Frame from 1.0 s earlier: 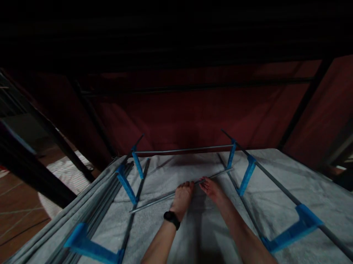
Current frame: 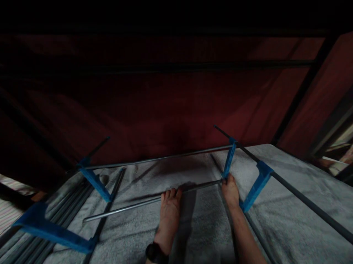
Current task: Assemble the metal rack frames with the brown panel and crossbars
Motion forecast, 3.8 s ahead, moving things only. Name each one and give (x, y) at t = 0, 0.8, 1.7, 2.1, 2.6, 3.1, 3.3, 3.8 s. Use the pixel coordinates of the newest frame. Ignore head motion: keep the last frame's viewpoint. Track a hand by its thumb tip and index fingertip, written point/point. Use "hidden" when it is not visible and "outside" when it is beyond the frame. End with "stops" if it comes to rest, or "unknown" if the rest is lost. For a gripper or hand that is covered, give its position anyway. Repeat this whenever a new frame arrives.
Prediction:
grey metal crossbar rod: (168, 195) (167, 190) (169, 188) (169, 188) (170, 188) (170, 187) (170, 188) (175, 187)
left hand: (174, 199)/(181, 189) (173, 195)/(181, 183) (171, 193)/(181, 183) (171, 193)/(182, 182) (176, 190)/(185, 182) (185, 187)/(193, 180) stops

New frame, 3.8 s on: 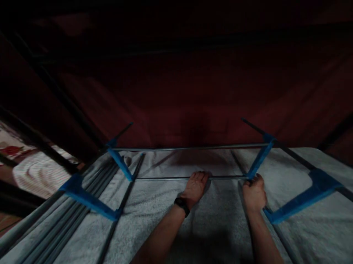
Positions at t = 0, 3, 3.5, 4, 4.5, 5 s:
grey metal crossbar rod: (190, 178) (193, 184) (194, 184) (197, 185) stops
rack side frame with blue brackets: (93, 202) (89, 218) (88, 219) (87, 220) (86, 223) (95, 219)
left hand: (202, 182)/(209, 175) (135, 190)/(135, 188) unknown
right hand: (248, 181)/(257, 175) (175, 188)/(171, 184) (176, 188)/(171, 185) (174, 188)/(172, 185) (176, 189)/(173, 186) (170, 189)/(172, 187)

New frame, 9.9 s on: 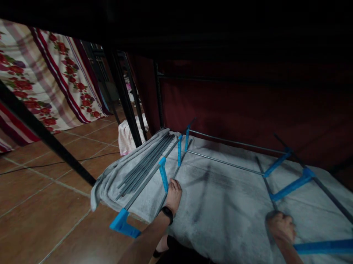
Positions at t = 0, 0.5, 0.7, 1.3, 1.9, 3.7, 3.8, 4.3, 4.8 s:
rack side frame with blue brackets: (165, 175) (178, 157) (178, 155) (177, 153) (175, 157) (171, 157) (171, 157) (178, 154) (178, 154)
rack side frame with blue brackets: hidden (296, 190) (295, 188) (294, 190) (300, 200) stops
left hand: (175, 188)/(176, 181) (178, 177)/(177, 170) (180, 172)/(177, 167) (176, 174)/(174, 167) (173, 179)/(172, 171) (183, 156)/(181, 154) (183, 156)/(181, 154) (191, 159)/(186, 151) (224, 169)/(229, 167)

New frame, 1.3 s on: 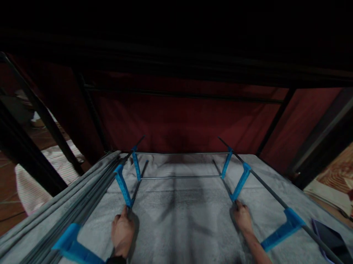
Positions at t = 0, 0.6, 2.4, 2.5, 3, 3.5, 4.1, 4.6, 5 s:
rack side frame with blue brackets: (123, 189) (119, 196) (117, 197) (116, 196) (122, 191) (122, 191) (122, 191) (120, 193) (113, 193)
rack side frame with blue brackets: (243, 185) (248, 194) (248, 192) (248, 192) (248, 192) (248, 192) (248, 192) (247, 189) (244, 188)
left hand: (129, 218)/(126, 208) (123, 229)/(121, 216) (140, 185)/(137, 183) (140, 185)/(137, 182) (149, 186)/(141, 179) (188, 185)/(193, 180) (188, 184)/(194, 180) (147, 178)/(140, 175) (136, 174)/(132, 170)
right hand: (238, 209)/(237, 201) (243, 222)/(241, 212) (182, 185)/(178, 182) (182, 185)/(178, 182) (207, 189)/(205, 183) (226, 187)/(226, 180) (225, 184)/(225, 179) (224, 177)/(223, 177) (220, 176)/(221, 179)

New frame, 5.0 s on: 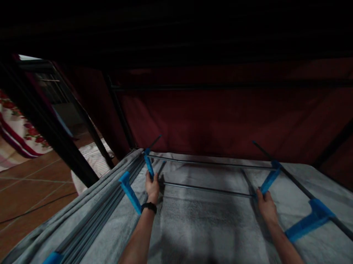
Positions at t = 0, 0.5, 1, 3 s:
rack side frame with blue brackets: (131, 195) (133, 196) (134, 195) (143, 192)
left hand: (154, 175)/(151, 170) (154, 176)/(152, 171) (154, 177)/(152, 172) (169, 192)/(165, 181)
right hand: (258, 191)/(259, 195) (259, 191)/(259, 193) (258, 191)/(259, 193) (242, 230)/(241, 217)

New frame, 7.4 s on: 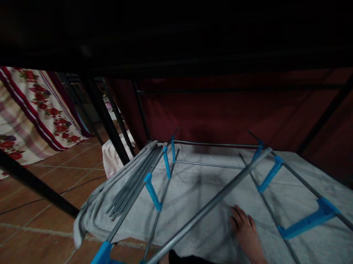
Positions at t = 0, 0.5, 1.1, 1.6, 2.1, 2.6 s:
grey metal crossbar rod: hidden (222, 222) (209, 198) (214, 175) (212, 167) (212, 165)
right hand: (235, 225)/(229, 216) (244, 205)/(237, 199) (237, 179)/(236, 180) (224, 175)/(224, 175) (210, 168)/(208, 167) (200, 161)/(198, 160)

